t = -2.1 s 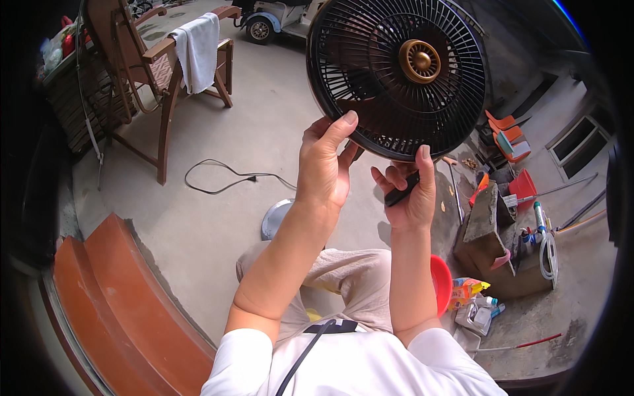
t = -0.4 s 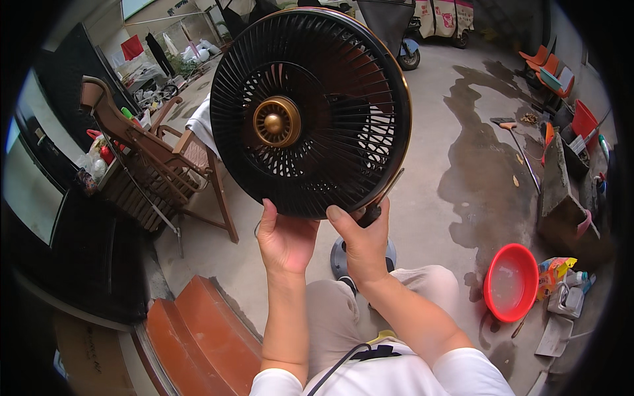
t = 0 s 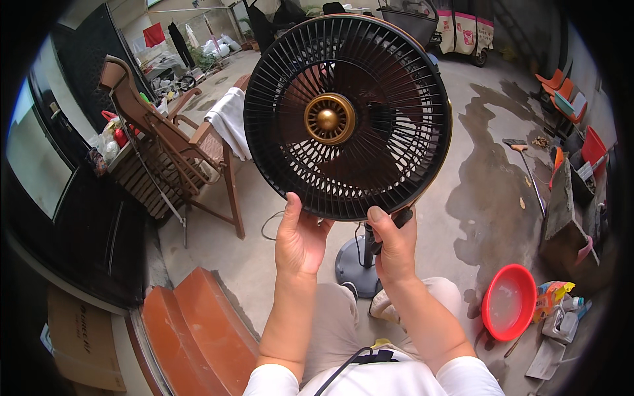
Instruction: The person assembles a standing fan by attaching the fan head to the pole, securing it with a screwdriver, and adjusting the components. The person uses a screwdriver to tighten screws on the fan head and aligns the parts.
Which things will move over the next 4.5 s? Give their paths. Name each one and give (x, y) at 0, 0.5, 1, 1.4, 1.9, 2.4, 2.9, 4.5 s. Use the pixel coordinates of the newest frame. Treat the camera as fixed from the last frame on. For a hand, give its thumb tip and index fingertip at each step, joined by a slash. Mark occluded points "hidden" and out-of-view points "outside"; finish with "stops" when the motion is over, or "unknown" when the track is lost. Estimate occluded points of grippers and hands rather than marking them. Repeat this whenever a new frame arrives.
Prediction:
black and gold standing fan: (347, 117) (330, 125) (335, 122) (347, 113) (371, 101) (412, 94) (436, 113) (393, 145)
black-handled screwdriver: (402, 218) (375, 216) (387, 216) (404, 207) (413, 216) (475, 181) hidden (457, 234)
left hand: (292, 193)/(306, 177) (266, 168)/(296, 159) (273, 172)/(296, 159) (284, 171)/(303, 163) (329, 161)/(327, 159) (448, 173)/(409, 162) (489, 195)/(429, 183) (365, 241)/(368, 213)
right hand: (370, 209)/(386, 189) (333, 212)/(367, 198) (348, 211)/(376, 194) (378, 195)/(385, 192) (431, 169)/(419, 180) (496, 134)/(471, 140) (517, 156)/(485, 152) (448, 219)/(433, 215)

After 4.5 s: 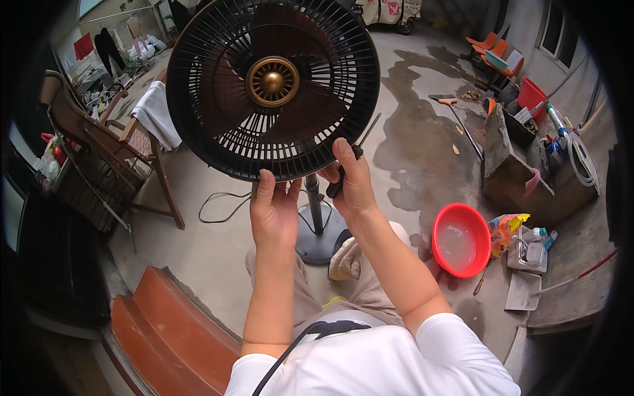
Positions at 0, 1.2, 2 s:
black and gold standing fan: (273, 84) (270, 92) (273, 111)
black-handled screwdriver: (355, 152) (357, 175) (351, 195)
left hand: (261, 171)/(268, 154) (260, 190)/(265, 169) (264, 210)/(260, 184)
right hand: (338, 138)/(327, 142) (332, 167)/(337, 154) (325, 198)/(331, 168)

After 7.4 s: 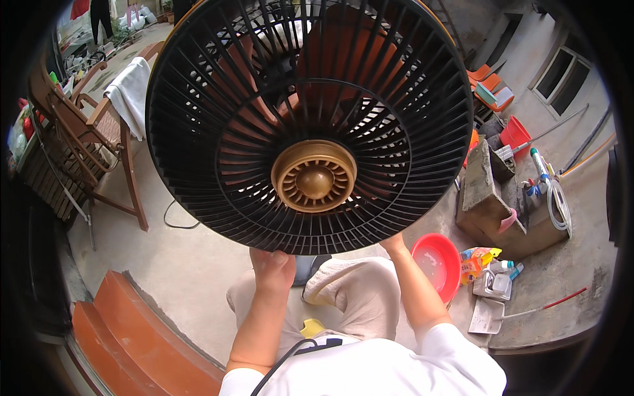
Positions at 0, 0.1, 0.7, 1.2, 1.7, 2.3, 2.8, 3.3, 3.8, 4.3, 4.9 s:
black and gold standing fan: (310, 124) (307, 121) (311, 125) (322, 128) (314, 123) (309, 122) (304, 115) (294, 119) (283, 116) (246, 95) (368, 127)
black-handled screwdriver: hidden hidden hidden hidden hidden hidden (441, 185) (424, 187) (397, 173) (372, 197) (351, 220)
left hand: (282, 255)/(264, 203) (281, 255)/(262, 204) (280, 256)/(264, 206) (299, 256)/(274, 211) (283, 254)/(287, 208) (273, 258)/(281, 207) unknown
right hand: (368, 211)/(369, 200) (383, 219)/(381, 201) (396, 228)/(391, 196) (407, 231)/(393, 183) (402, 230)/(383, 177) (395, 226)/(383, 181) (417, 205)/(405, 159) (405, 210)/(404, 151) (374, 204)/(367, 138) (377, 204)/(364, 196) (350, 231)/(355, 216)

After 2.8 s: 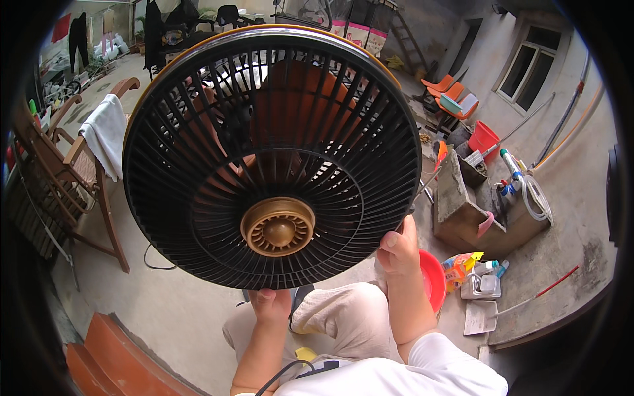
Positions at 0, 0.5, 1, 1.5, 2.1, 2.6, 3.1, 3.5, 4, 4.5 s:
black and gold standing fan: (271, 158) (263, 162) (252, 162) (215, 142) (332, 170) (201, 151) (282, 157) (169, 140) (164, 130) (160, 129)
black-handled screwdriver: (410, 210) (395, 213) (366, 204) (345, 228) (327, 252) (349, 234) (326, 211) (352, 212) (322, 260) (318, 256)
right hand: (387, 234)/(373, 189) (377, 239)/(372, 180) (346, 238)/(334, 173) (351, 234)/(337, 227) (328, 262)/(331, 248) (341, 276)/(347, 199) (318, 257)/(323, 167) (366, 222)/(334, 187) (322, 270)/(328, 254) (316, 267)/(325, 252)

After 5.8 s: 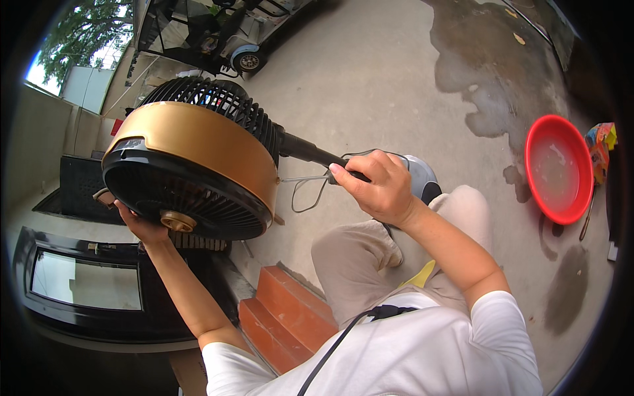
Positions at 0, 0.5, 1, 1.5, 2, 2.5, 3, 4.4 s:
right hand: (348, 176)/(337, 168) (346, 196)/(343, 180) (342, 193)/(342, 185) (340, 194)/(335, 176) (341, 189)/(340, 174) (349, 178)/(344, 164) (350, 177)/(343, 162) (343, 188)/(340, 171)

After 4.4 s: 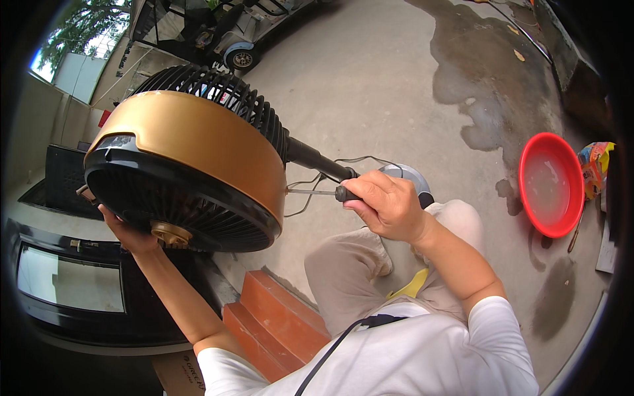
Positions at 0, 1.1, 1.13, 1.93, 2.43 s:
black and gold standing fan: (186, 160) (179, 163) (179, 164) (180, 164) (198, 166)
black-handled screwdriver: (344, 194) (332, 205) (334, 203) (337, 203) (311, 198)
left hand: (101, 205)/(114, 177) (96, 205)/(108, 178) (96, 206)/(109, 179) (95, 208)/(110, 181) (112, 232)/(121, 198)
right hand: (348, 201)/(348, 184) (338, 208)/(335, 213) (340, 210)/(338, 208) (344, 202)/(344, 215) (285, 260)/(294, 166)

